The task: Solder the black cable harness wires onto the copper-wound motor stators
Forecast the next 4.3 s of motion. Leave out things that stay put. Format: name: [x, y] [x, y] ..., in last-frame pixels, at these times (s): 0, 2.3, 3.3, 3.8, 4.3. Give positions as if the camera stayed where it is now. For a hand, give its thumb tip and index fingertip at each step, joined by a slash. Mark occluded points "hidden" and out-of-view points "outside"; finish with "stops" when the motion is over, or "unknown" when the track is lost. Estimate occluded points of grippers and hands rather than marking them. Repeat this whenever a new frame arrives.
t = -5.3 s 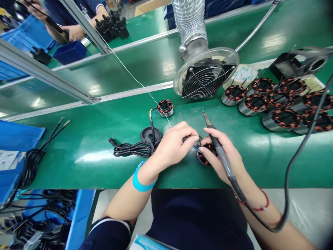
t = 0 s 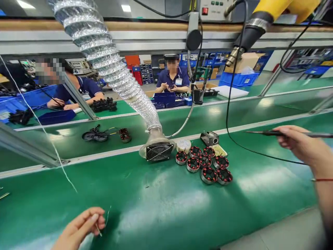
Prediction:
black cable harness: hidden outside outside outside [97, 211]
left hand: [100, 211]/[103, 215] outside unknown

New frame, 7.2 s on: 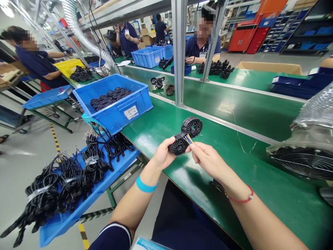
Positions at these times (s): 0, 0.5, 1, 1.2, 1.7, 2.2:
black figure-eight plastic base: [185, 135] [186, 137] [191, 140] [190, 140] [191, 149] [200, 157]
black cable harness: [213, 179] [214, 180] [213, 181] [209, 175] [214, 178] [256, 214]
left hand: [175, 137]/[185, 139] [176, 138]/[185, 139] [181, 150]/[188, 141] [183, 150]/[186, 139] [186, 164]/[188, 147] [198, 152]/[198, 152]
right hand: [190, 144]/[187, 154] [189, 148]/[184, 157] [188, 150]/[187, 157] [191, 165]/[191, 169] [201, 165]/[198, 174] [202, 164]/[202, 173]

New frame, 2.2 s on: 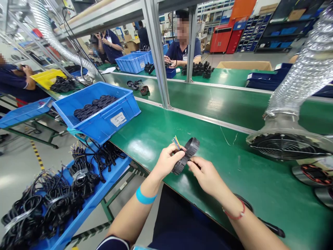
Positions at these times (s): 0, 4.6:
black figure-eight plastic base: [186, 156] [156, 120]
black cable harness: [237, 200] [140, 127]
left hand: [183, 150]/[184, 150] [103, 97]/[99, 98]
right hand: [188, 162]/[190, 171] [189, 145]/[195, 153]

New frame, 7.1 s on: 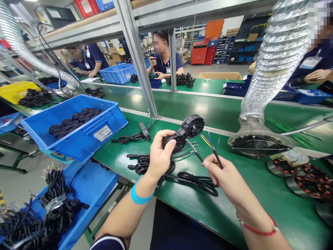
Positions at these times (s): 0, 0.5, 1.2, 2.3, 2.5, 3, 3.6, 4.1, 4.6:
black figure-eight plastic base: [184, 133] [188, 137] [185, 132] [193, 138] [199, 141] [209, 146] [242, 174] [271, 185] [113, 127]
black cable harness: [197, 181] [198, 176] [197, 178] [200, 183] [201, 183] [205, 185] [213, 188] [220, 190] [123, 134]
left hand: [174, 140]/[174, 134] [179, 142]/[178, 136] [174, 142]/[172, 137] [184, 152]/[184, 147] [189, 155]/[191, 150] [198, 156]/[200, 156] [218, 180]/[218, 157] [249, 152]/[242, 155] [56, 53]/[68, 70]
right hand: [203, 161]/[206, 169] [216, 150]/[206, 146] [210, 156]/[203, 147] [204, 151]/[197, 146] [204, 153]/[203, 151] [216, 164]/[210, 164] [220, 174]/[215, 174] [252, 205]/[277, 147] [210, 164]/[204, 153]

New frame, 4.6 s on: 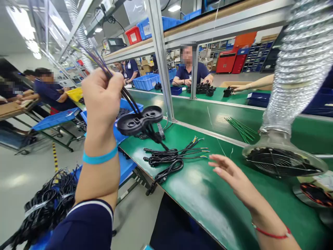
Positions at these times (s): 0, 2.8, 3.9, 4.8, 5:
black figure-eight plastic base: [139, 120] hidden [155, 122] stops
black figure-eight plastic base: hidden [142, 118] [181, 129] [183, 133] [184, 134]
black cable harness: [164, 156] [206, 165] [199, 170] [193, 171] [191, 171]
left hand: [120, 74]/[123, 82] [130, 101]/[134, 108] [173, 134]/[171, 128] unknown
right hand: [214, 166]/[211, 156] [207, 158]/[204, 159] [197, 152]/[193, 154] [190, 151]/[182, 155] [188, 152]/[179, 157]

